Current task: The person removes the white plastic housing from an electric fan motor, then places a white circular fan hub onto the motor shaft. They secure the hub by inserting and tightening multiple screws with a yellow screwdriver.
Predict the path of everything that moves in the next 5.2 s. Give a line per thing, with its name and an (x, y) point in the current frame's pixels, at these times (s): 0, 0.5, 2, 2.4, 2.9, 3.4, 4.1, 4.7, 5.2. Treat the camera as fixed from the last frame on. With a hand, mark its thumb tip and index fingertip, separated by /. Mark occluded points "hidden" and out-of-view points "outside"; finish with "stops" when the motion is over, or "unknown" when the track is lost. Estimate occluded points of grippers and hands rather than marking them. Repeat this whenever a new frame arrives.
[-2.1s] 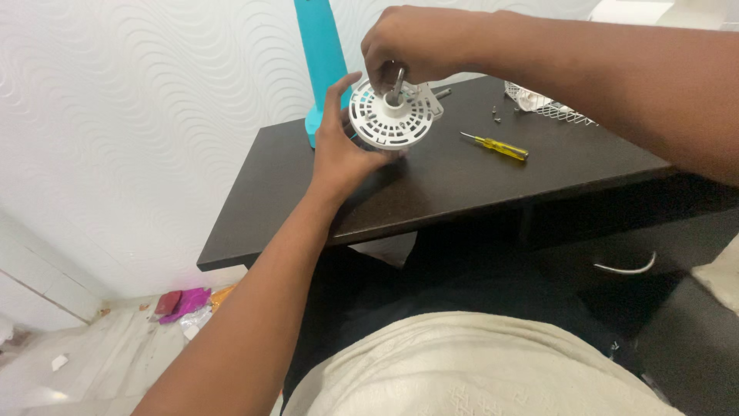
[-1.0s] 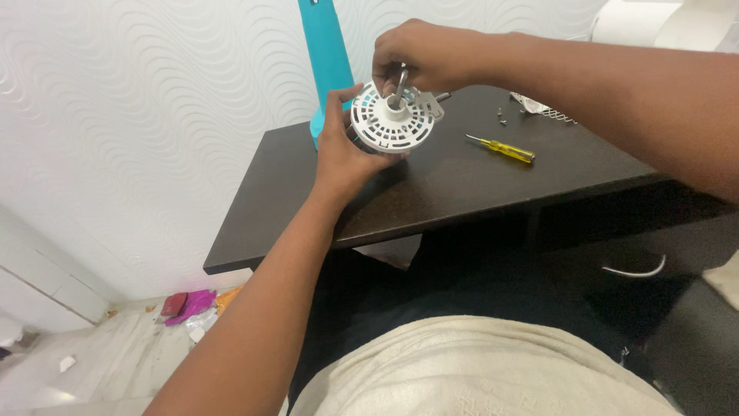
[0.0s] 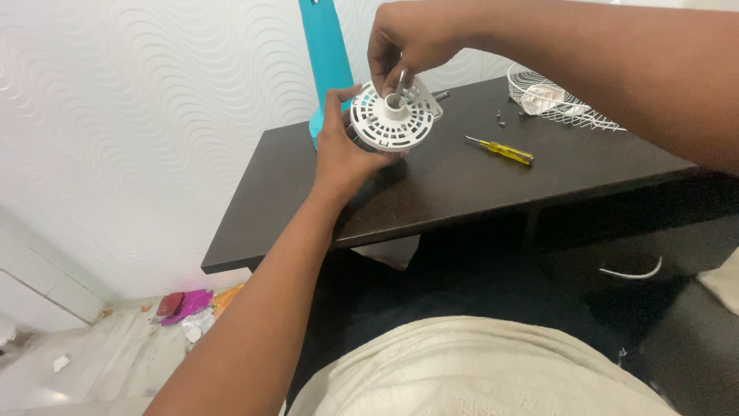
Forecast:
yellow screwdriver: (503, 150) (503, 150) (414, 77) (412, 75) (418, 63) (407, 59) (402, 70) (406, 56) (404, 58)
right hand: (393, 89)/(389, 85) (384, 73)/(383, 68) (423, 64)/(426, 58) (424, 65)/(437, 56) (416, 78)/(430, 57) (418, 72)/(411, 39) (405, 66)/(439, 48) (413, 65)/(419, 45) (410, 69)/(416, 47)

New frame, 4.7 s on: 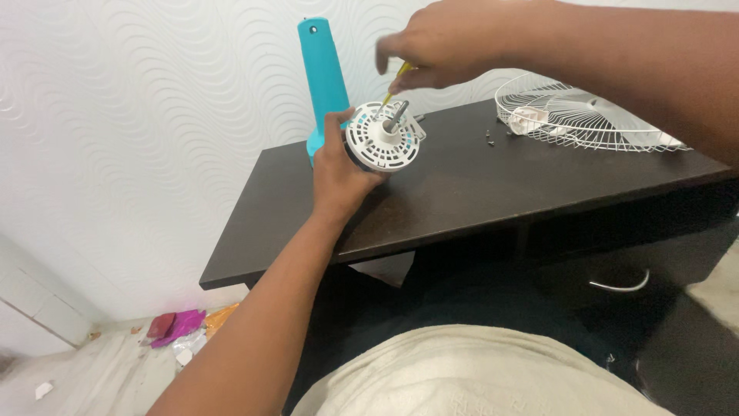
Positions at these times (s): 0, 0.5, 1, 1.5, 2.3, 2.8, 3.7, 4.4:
yellow screwdriver: (398, 80) (396, 81) (387, 88) (387, 93) (452, 93) (489, 168) stops
small metal screw: (491, 143) (491, 143) (491, 143) (491, 143) (491, 143) hidden hidden (488, 117)
right hand: (406, 87)/(411, 69) (403, 91)/(408, 70) (393, 83)/(411, 63) (397, 89)/(418, 67) (453, 96)/(469, 105) (489, 150)/(506, 147) (493, 149)/(490, 145) (491, 118)/(486, 110)

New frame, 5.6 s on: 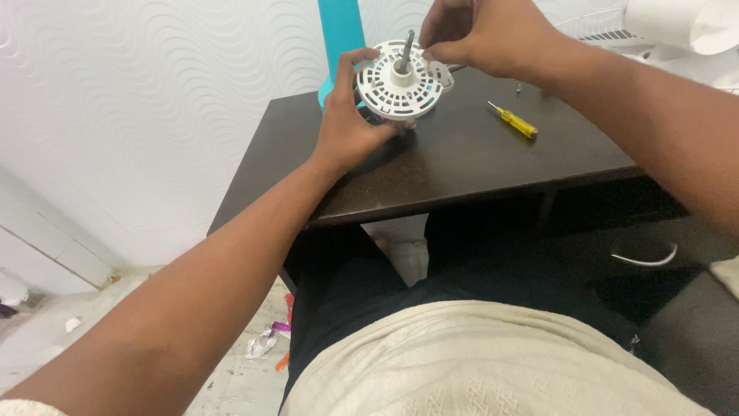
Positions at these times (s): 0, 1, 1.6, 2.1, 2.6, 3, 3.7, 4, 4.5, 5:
yellow screwdriver: (515, 121) (515, 121) (515, 121) (515, 121) (515, 121) (515, 121) (513, 59) outside (455, 15) (449, 21)
small metal screw: (424, 54) (420, 66) (422, 66) (422, 64) (416, 67) (416, 63) (418, 59) (420, 63) stops
right hand: (429, 55)/(430, 44) (425, 73)/(423, 56) (430, 72)/(432, 59) (429, 67)/(429, 53) (426, 70)/(420, 63) (427, 62)/(420, 42) (519, 69)/(518, 63) (489, 2)/outside (468, 16)/(456, 8) (463, 19)/(453, 12)

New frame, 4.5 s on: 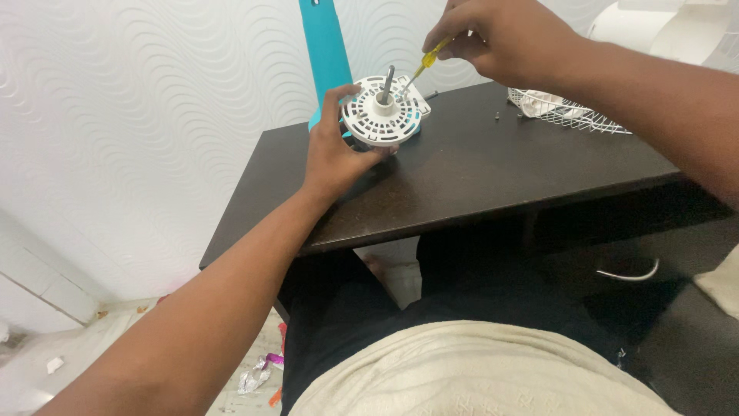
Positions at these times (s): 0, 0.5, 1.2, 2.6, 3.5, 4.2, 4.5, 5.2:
yellow screwdriver: (431, 57) (426, 61) (436, 60) (430, 62) (430, 68) (422, 75) (426, 66) (440, 48)
right hand: (445, 54)/(434, 46) (441, 56)/(432, 50) (436, 71)/(432, 48) (429, 67)/(439, 54) (428, 69)/(444, 49) (429, 72)/(451, 60) (425, 65)/(438, 57) (441, 59)/(434, 53)

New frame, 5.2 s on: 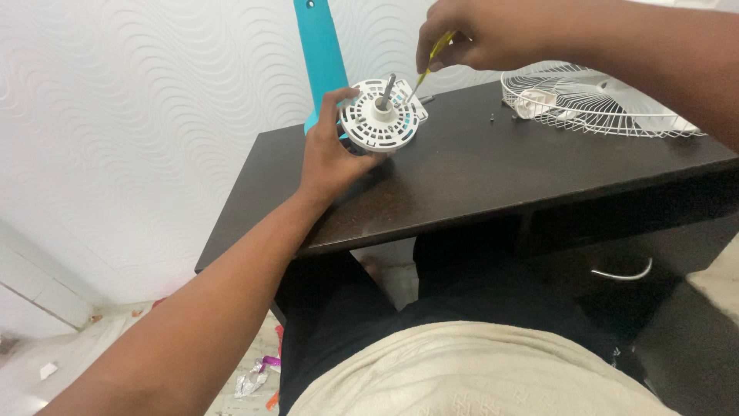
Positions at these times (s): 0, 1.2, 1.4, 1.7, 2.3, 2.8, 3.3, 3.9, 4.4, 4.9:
yellow screwdriver: (434, 54) (414, 66) (413, 67) (411, 77) (416, 63) (409, 62) (403, 67) (399, 56) (392, 63) (390, 61)
small metal screw: (401, 106) (397, 105) (396, 106) (395, 104) (394, 103) (394, 101) (392, 102) (387, 99) stops
right hand: (435, 65)/(428, 59) (420, 66)/(417, 59) (418, 64)/(415, 59) (411, 71)/(428, 59) (413, 74)/(412, 52) (409, 70)/(422, 55) (401, 64)/(421, 50) (395, 67)/(404, 48) (392, 60)/(406, 44) (393, 60)/(404, 46)

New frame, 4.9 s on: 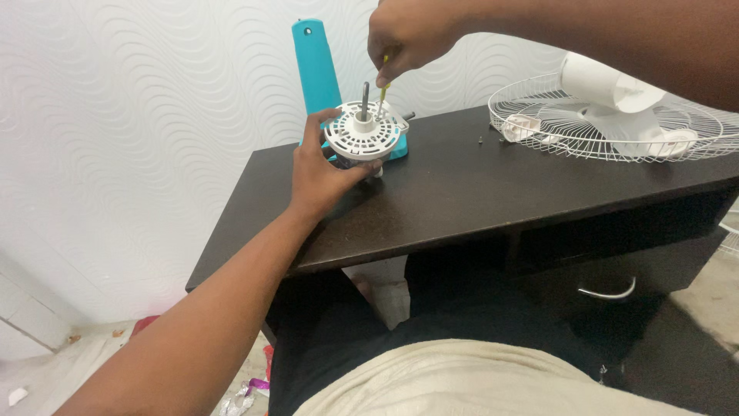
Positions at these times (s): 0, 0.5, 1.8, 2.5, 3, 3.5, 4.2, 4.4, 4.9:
fan motor with white circular hub: (363, 133) (363, 132) (365, 133) (362, 131) (360, 129) (374, 138) (390, 166) stops
yellow screwdriver: (385, 83) (386, 87) (390, 86) (385, 77) (381, 78) (410, 105) (449, 166) (441, 167) (450, 163)
left hand: (380, 164)/(340, 115) (377, 161)/(338, 112) (380, 163)/(340, 115) (378, 162)/(338, 112) (376, 161)/(334, 113) (379, 175)/(355, 132) (382, 197)/(376, 138) (385, 194)/(377, 138) (390, 192)/(377, 144)
right hand: (387, 82)/(397, 70) (383, 85)/(406, 70) (380, 86)/(407, 75) (390, 94)/(387, 77) (387, 95)/(381, 78) (416, 117)/(407, 109) (439, 169)/(437, 163) (439, 165)/(442, 180) (443, 162)/(442, 151)

